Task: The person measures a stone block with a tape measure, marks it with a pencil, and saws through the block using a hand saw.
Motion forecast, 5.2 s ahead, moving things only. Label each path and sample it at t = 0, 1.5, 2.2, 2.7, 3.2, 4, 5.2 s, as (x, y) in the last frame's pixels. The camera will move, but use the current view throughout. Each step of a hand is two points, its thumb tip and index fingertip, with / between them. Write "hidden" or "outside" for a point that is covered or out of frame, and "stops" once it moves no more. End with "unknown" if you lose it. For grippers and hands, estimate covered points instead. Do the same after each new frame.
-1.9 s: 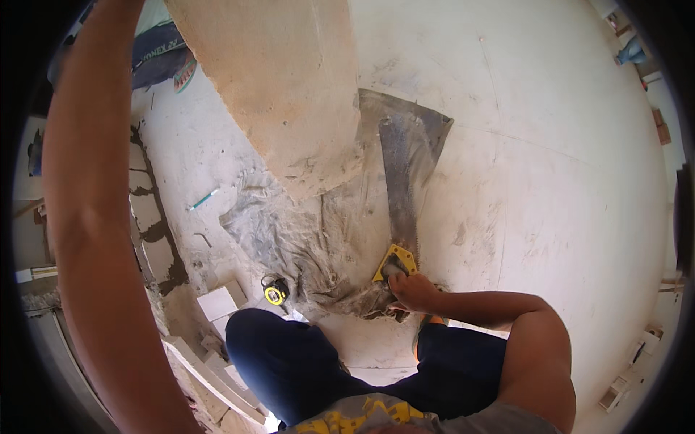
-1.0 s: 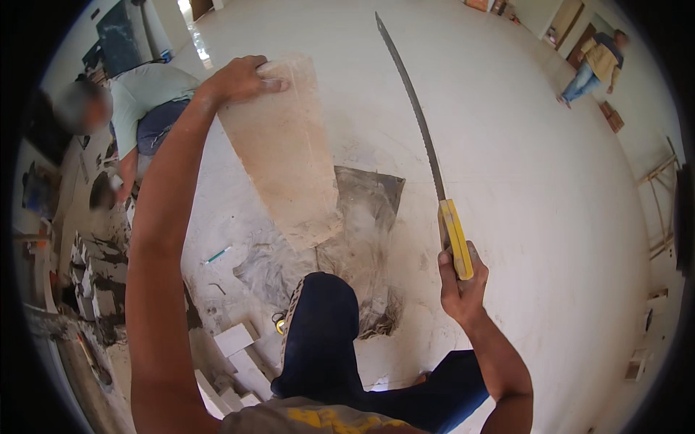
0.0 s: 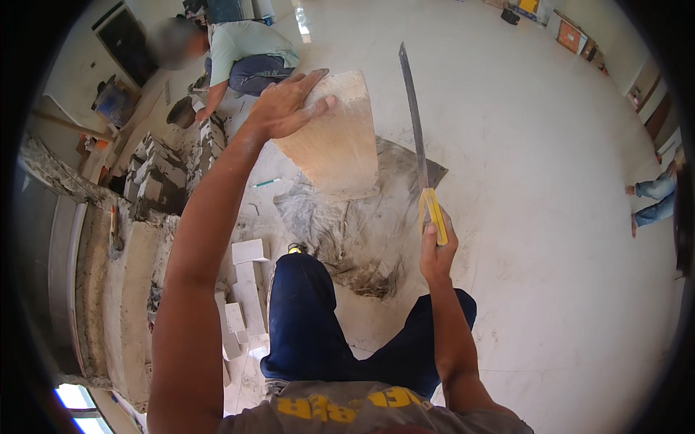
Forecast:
hand saw with yellow handle: (422, 168) (379, 201) (381, 168) (385, 153) (388, 155) (396, 150) (393, 209)
large beige stone block: (335, 141) (335, 143) (345, 147) (352, 152) (352, 158) (356, 143) (346, 132)
left hand: (333, 102)/(318, 72) (349, 95)/(317, 84) (361, 133)/(339, 91) (361, 136)/(339, 94) (362, 141)/(340, 102) (368, 122)/(351, 81) (357, 108)/(337, 74)
right hand: (432, 221)/(438, 203) (385, 288)/(403, 257) (389, 258)/(405, 229) (391, 242)/(410, 212) (399, 231)/(411, 205) (404, 225)/(419, 198) (402, 300)/(415, 275)

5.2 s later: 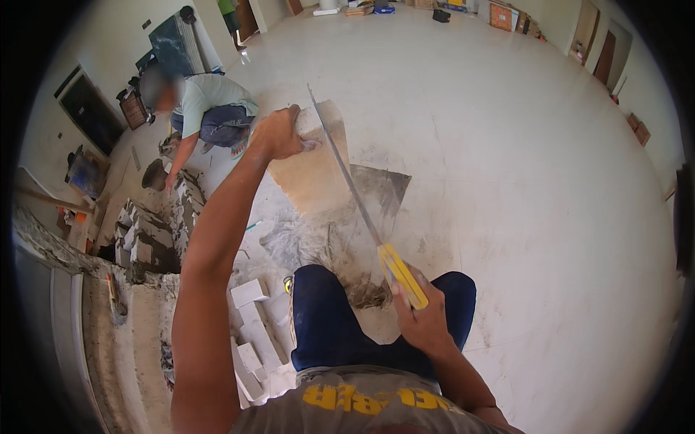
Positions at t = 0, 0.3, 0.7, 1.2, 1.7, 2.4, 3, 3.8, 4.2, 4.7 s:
hand saw with yellow handle: (363, 209) (333, 157) (334, 139) (336, 142) (330, 164) (339, 160) (335, 153) (348, 143) (350, 153) (339, 142)
left hand: (316, 140)/(294, 115) (313, 145)/(291, 120) (321, 153)/(300, 126) (321, 148)/(299, 122) (310, 148)/(289, 122) (316, 142)/(293, 116) (319, 138)/(297, 115) (333, 140)/(312, 108) (333, 143)/(312, 111) (325, 141)/(302, 114)
right hand: (391, 281)/(396, 258) (353, 204)/(359, 188) (353, 177)/(362, 185) (352, 189)/(360, 179) (350, 215)/(354, 199) (361, 212)/(367, 199) (354, 193)/(361, 180) (363, 180)/(372, 178) (366, 190)/(372, 183) (354, 175)/(359, 177)

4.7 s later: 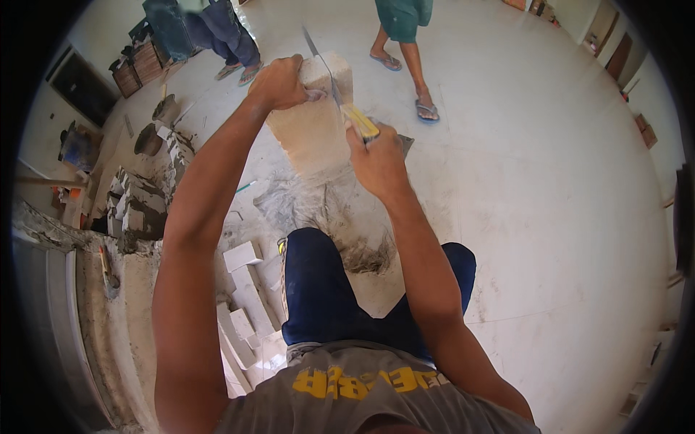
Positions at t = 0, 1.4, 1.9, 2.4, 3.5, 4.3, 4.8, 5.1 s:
hand saw with yellow handle: (337, 95) (342, 99) (342, 120) (345, 136) (367, 171) (355, 161) (357, 171) (344, 112)
left hand: (320, 96)/(296, 68) (321, 84)/(300, 56) (316, 87)/(294, 57) (314, 91)/(296, 61) (321, 94)/(303, 64) (314, 90)/(295, 58) (314, 88)/(294, 57) (324, 88)/(307, 54)
right hand: (352, 132)/(358, 135) (358, 150)/(366, 140) (352, 165)/(359, 157) (358, 185)/(364, 171) (385, 227)/(391, 211) (370, 217)/(375, 203) (376, 228)/(381, 208) (355, 134)/(367, 136)

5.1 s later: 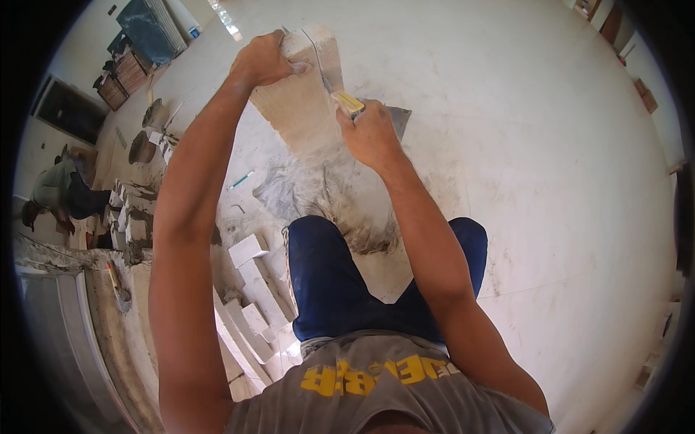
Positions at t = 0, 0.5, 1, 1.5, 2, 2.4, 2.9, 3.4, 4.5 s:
hand saw with yellow handle: (329, 89) (330, 91) (327, 98) (322, 101) (367, 175) (341, 146) (351, 147) (348, 154) (351, 141)
left hand: (304, 67)/(282, 35) (308, 74)/(284, 42) (301, 75)/(279, 45) (300, 76)/(277, 45) (306, 64)/(282, 34) (290, 69)/(270, 38) (296, 59)/(271, 38) (289, 60)/(262, 40) (303, 63)/(279, 32)
right hand: (343, 111)/(357, 112) (341, 118)/(355, 117) (339, 122)/(354, 125) (333, 123)/(351, 129) (395, 231)/(394, 210) (363, 196)/(363, 181) (375, 201)/(378, 187) (375, 209)/(376, 195) (368, 179)/(373, 169)

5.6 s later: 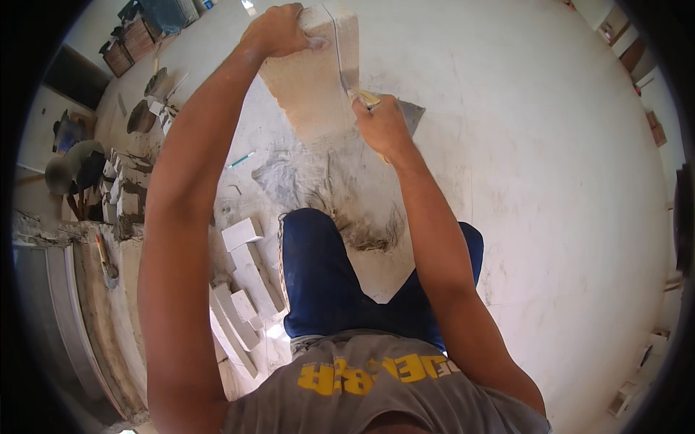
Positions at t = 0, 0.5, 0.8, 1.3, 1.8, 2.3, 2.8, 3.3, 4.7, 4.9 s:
hand saw with yellow handle: (349, 92) (345, 97) (355, 142) (357, 111) (350, 99) (346, 91) (349, 94) (348, 95) (345, 94) (359, 152)
right hand: (361, 135)/(371, 135) (357, 128)/(366, 136) (378, 175)/(378, 177) (369, 139)/(371, 146) (364, 122)/(367, 131) (358, 116)/(365, 123) (360, 113)/(369, 120) (364, 111)/(377, 118) (357, 117)/(365, 121) (372, 185)/(376, 180)

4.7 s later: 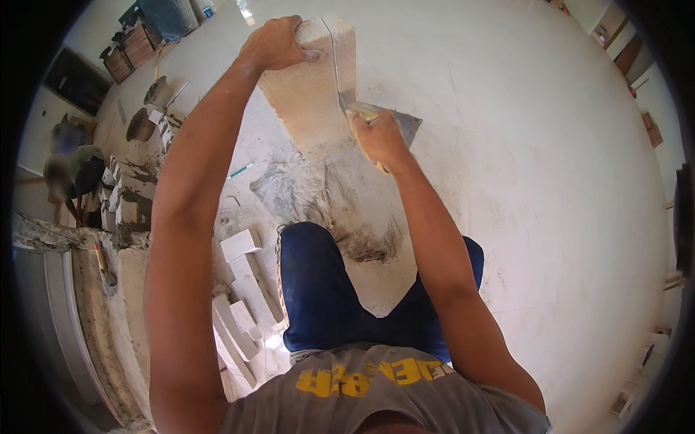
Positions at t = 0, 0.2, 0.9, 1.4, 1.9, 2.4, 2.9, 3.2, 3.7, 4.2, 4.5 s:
hand saw with yellow handle: (346, 106) (359, 165) (353, 118) (353, 116) (351, 113) (351, 121) (390, 219) (408, 202) (339, 146) (361, 141) (383, 158)
large beige stone block: (312, 89) (306, 88) (319, 91) (317, 92) (315, 88) (313, 91) (300, 87) (276, 108) (240, 171) (245, 209) (240, 216)
left hand: (322, 63)/(302, 27) (316, 62)/(295, 28) (325, 68)/(304, 33) (328, 64)/(306, 26) (332, 62)/(304, 29) (326, 65)/(301, 32) (297, 50)/(266, 32) (254, 84)/(220, 75) (206, 195)/(179, 184) (231, 252)/(200, 245) (235, 256)/(206, 253)
right hand: (357, 130)/(366, 134) (372, 198)/(376, 193) (351, 126)/(363, 135) (356, 129)/(363, 134) (356, 130)/(368, 135) (355, 143)/(362, 144) (419, 274)/(416, 270) (427, 245)/(421, 253) (384, 171)/(379, 181) (376, 184)/(372, 161) (388, 208)/(384, 185)

